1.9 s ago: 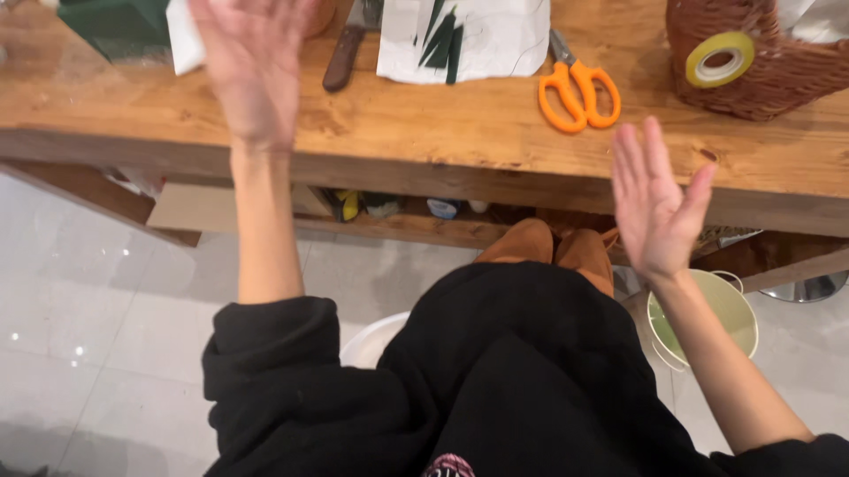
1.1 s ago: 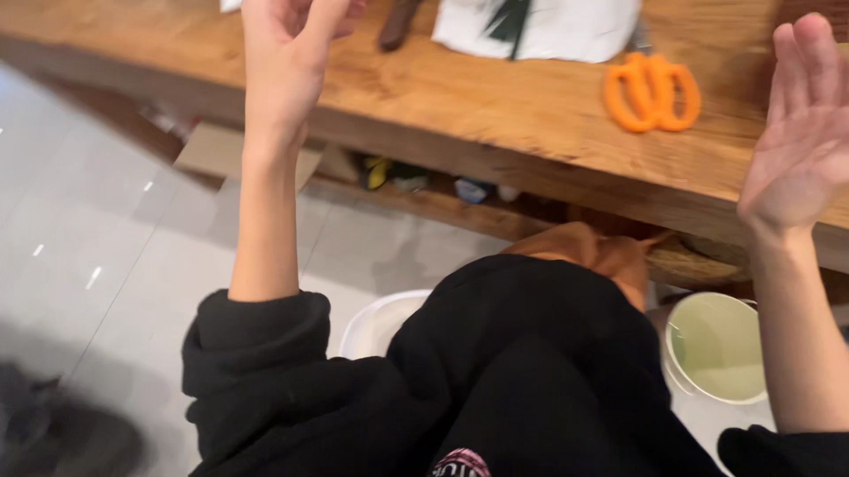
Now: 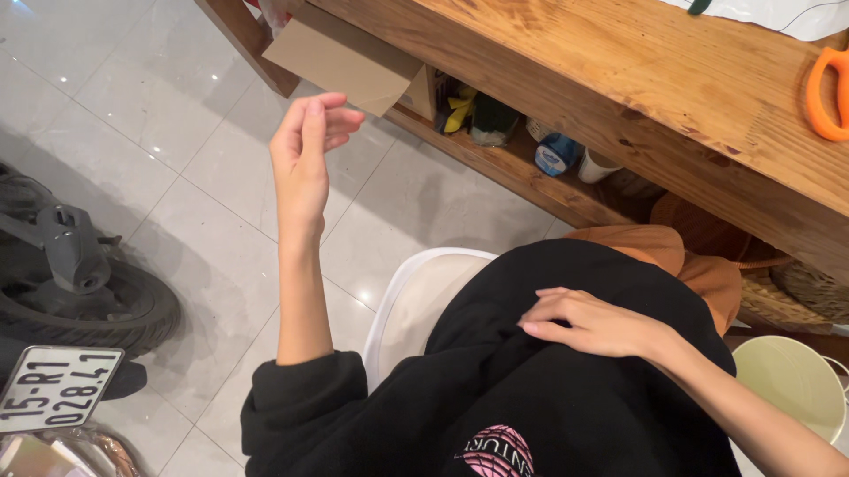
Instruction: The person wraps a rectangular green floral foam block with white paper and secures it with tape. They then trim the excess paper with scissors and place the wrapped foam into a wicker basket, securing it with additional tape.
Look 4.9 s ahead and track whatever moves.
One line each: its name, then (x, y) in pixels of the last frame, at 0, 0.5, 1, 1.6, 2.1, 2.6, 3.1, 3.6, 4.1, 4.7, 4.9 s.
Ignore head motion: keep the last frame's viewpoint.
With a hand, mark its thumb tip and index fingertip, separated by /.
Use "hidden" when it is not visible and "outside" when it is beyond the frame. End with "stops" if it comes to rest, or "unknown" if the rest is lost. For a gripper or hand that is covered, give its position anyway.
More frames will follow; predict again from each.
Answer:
left hand: (312, 102)/(343, 102) (305, 134)/(334, 129) (751, 27)/(755, 20) outside outside outside outside outside outside outside outside
right hand: (525, 328)/(520, 336) (562, 330)/(549, 353) (841, 235)/(813, 205) outside outside outside outside outside outside outside outside

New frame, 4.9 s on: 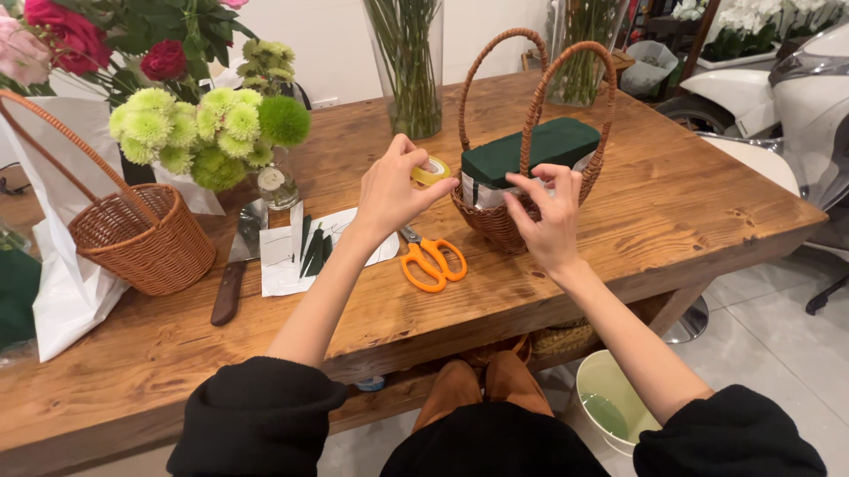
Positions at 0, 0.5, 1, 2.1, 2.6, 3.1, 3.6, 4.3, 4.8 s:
yellowish roll of clear tape: (430, 170) (437, 155) (446, 132) (447, 126) (429, 133) (435, 150) (443, 154) (503, 203) (507, 186)
two-handled wicker basket with green floral foam: (528, 187) (526, 189) (522, 187) (522, 187) (522, 187) (522, 187) (518, 190) (555, 191) (560, 194)
left hand: (453, 186)/(423, 180) (461, 171)/(432, 165) (472, 140)/(442, 144) (475, 129)/(448, 145) (448, 137)/(427, 147) (459, 155)/(445, 163) (458, 159)/(451, 159) (528, 198)/(508, 204) (527, 195)/(513, 185)
right hand: (505, 191)/(507, 185) (486, 185)/(491, 179) (477, 153)/(488, 157) (483, 138)/(490, 143) (483, 142)/(487, 146) (501, 129)/(498, 98) (485, 259)/(537, 234) (600, 235)/(616, 194) (579, 131)/(558, 125)

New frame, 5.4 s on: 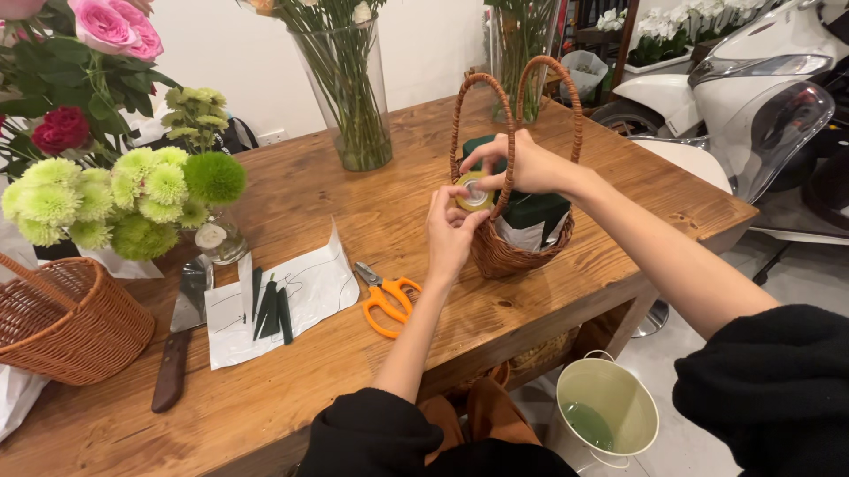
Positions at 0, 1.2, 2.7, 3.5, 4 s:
yellowish roll of clear tape: (474, 192) (504, 280) (477, 179) (538, 227) (537, 225)
left hand: (488, 211)/(467, 192) (504, 200)/(494, 205) (483, 168)/(479, 169) (498, 219)/(495, 200) (505, 196)/(495, 200)
right hand: (478, 189)/(470, 175) (505, 281)/(493, 253) (474, 170)/(471, 144) (548, 229)/(516, 205) (549, 214)/(513, 207)

